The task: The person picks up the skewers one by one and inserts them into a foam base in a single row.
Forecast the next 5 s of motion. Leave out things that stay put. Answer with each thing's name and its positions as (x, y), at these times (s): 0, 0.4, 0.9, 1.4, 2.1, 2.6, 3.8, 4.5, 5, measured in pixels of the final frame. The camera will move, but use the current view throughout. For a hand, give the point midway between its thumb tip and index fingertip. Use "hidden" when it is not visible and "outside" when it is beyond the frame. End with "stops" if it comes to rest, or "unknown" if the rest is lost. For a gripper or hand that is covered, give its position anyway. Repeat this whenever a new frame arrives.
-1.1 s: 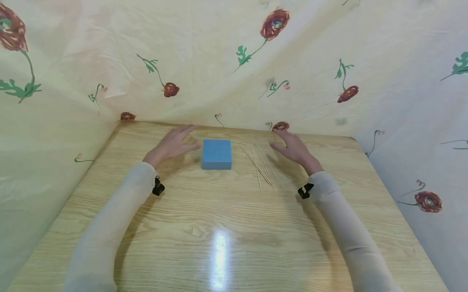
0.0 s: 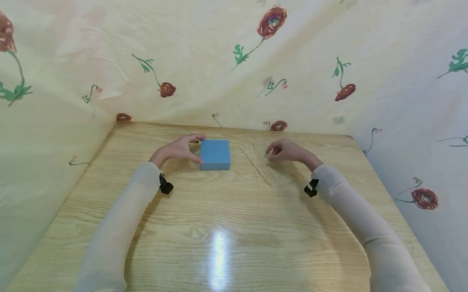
thin wooden skewer: hidden hidden hidden hidden hidden (265, 157) (274, 162) (272, 159) (266, 143)

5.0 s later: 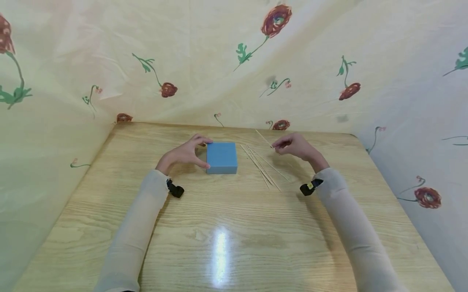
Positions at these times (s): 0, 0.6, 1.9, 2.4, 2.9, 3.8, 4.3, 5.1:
thin wooden skewer: (269, 144) (263, 136) (240, 121) (228, 118) (216, 120) (212, 122) stops
right hand: (283, 149) (276, 143) (249, 131) (234, 126) (222, 126) (218, 127) stops

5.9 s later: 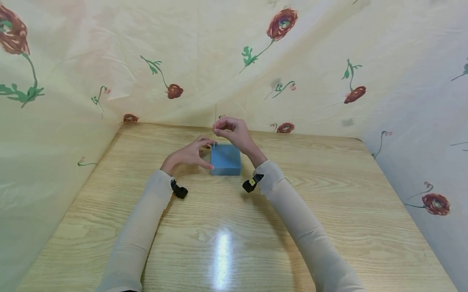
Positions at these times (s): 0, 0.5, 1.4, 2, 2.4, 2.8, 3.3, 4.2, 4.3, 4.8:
right hand: (221, 129) (221, 130) (228, 128) (250, 135) (265, 145) (273, 152) (275, 160) (275, 161) (276, 161) (283, 161)

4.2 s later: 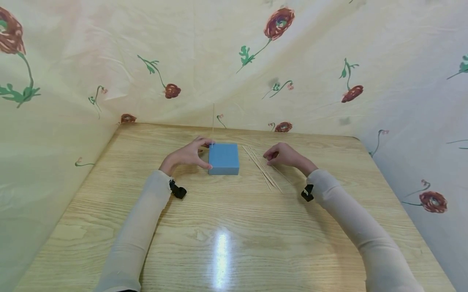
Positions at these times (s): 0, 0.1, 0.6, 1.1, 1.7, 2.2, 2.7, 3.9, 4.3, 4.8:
thin wooden skewer: (272, 165) (272, 166) (273, 162) (274, 162) (275, 162) (274, 161) (269, 155) hidden (249, 122) (240, 115)
right hand: (273, 160) (274, 160) (281, 161) (284, 161) (284, 162) (283, 162) (281, 157) unknown

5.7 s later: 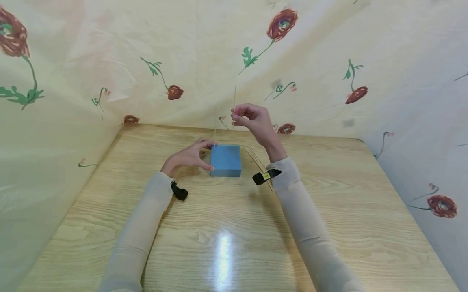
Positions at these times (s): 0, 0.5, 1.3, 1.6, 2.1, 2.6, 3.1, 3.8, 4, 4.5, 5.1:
thin wooden skewer: (234, 110) (228, 114) (220, 120) (219, 121) (219, 124) stops
right hand: (240, 115) (234, 117) (226, 122) (226, 123) (225, 124) (225, 124) (225, 125) (224, 130) stops

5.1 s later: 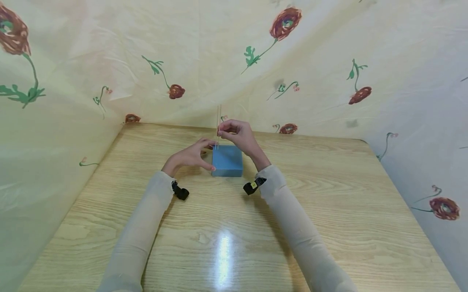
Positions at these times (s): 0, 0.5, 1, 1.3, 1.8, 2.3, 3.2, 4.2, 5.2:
right hand: (226, 132) (226, 131) (226, 132) (226, 132) (227, 132) (238, 135) (264, 150) (273, 162) (274, 162)

